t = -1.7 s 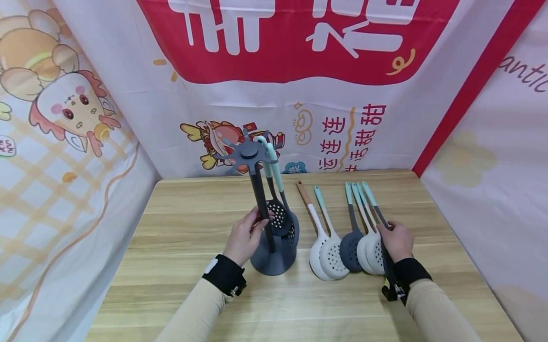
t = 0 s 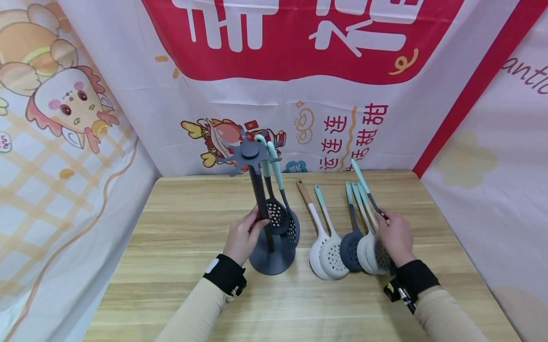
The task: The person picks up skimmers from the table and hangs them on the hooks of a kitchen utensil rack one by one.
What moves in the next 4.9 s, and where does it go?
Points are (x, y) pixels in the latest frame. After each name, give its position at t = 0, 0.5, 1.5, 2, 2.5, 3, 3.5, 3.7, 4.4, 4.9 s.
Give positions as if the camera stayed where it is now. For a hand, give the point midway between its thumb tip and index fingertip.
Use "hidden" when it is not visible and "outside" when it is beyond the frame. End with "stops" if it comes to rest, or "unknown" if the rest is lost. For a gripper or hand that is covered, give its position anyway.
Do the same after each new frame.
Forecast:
dark skimmer with mint handle: (380, 214) (374, 206) (359, 203) (350, 204) (345, 202) (336, 201) (328, 199) (326, 199) (325, 202) (323, 204)
left hand: (263, 211) (264, 213) (268, 216) (268, 218) (269, 219) (271, 220) stops
right hand: (373, 211) (367, 203) (353, 200) (347, 201) (340, 203) (331, 204) (323, 206) (321, 206) stops

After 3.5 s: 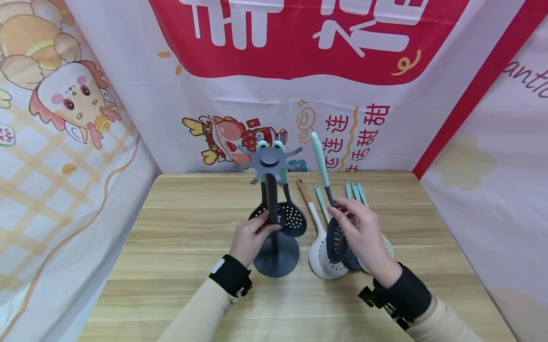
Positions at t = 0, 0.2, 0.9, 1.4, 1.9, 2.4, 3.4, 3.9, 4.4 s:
dark skimmer with mint handle: (330, 199) (329, 199) (328, 201) (326, 203) (322, 204) (320, 207) (312, 207) (310, 201) (306, 199)
right hand: (325, 205) (323, 206) (323, 207) (322, 208) (320, 211) (316, 214) (308, 212) (305, 205) (302, 204)

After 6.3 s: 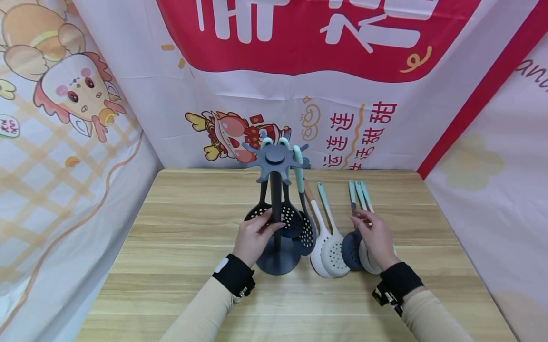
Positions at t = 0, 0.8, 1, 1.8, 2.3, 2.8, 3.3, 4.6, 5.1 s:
white skimmer with mint handle: (372, 212) (376, 224) (377, 224) (379, 226) (384, 226) (382, 215) (378, 212) (364, 209) (361, 210)
left hand: (277, 217) (278, 217) (278, 218) (278, 217) (278, 217) (279, 216) (278, 206) stops
right hand: (350, 213) (369, 221) (371, 222) (375, 226) (375, 223) (372, 210) (366, 207) (352, 206) (348, 207)

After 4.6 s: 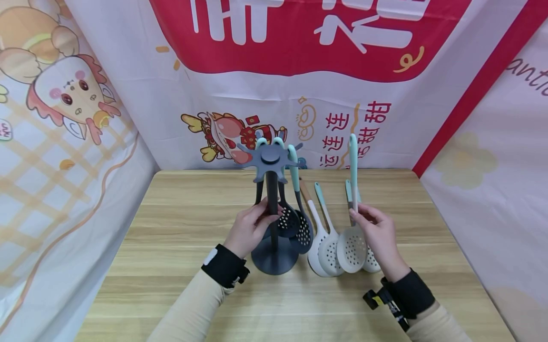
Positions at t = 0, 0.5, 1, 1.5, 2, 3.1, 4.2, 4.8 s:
white skimmer with mint handle: (355, 206) (351, 205) (347, 204) (344, 205) (341, 206) (334, 207) (330, 206) (328, 207)
right hand: (348, 206) (344, 206) (339, 207) (336, 208) (333, 209) (327, 211) (324, 211) (321, 213)

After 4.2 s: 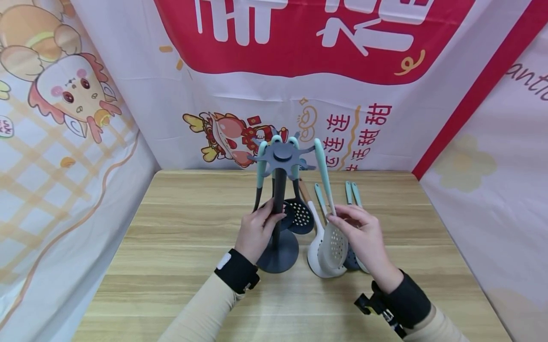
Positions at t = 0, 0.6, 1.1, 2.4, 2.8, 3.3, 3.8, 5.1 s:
white skimmer with mint handle: (331, 207) (329, 208) (323, 207) (316, 201) (312, 199) stops
right hand: (325, 212) (322, 213) (319, 214) (311, 207) (305, 205) (301, 206) (303, 209) (333, 217)

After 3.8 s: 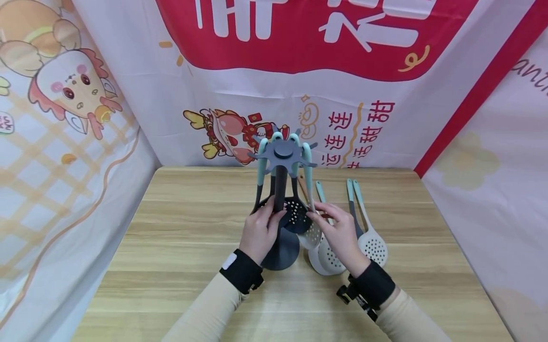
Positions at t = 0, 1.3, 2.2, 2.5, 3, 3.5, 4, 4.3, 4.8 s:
right hand: (305, 208) (335, 216) (353, 219) (359, 219) (363, 221) stops

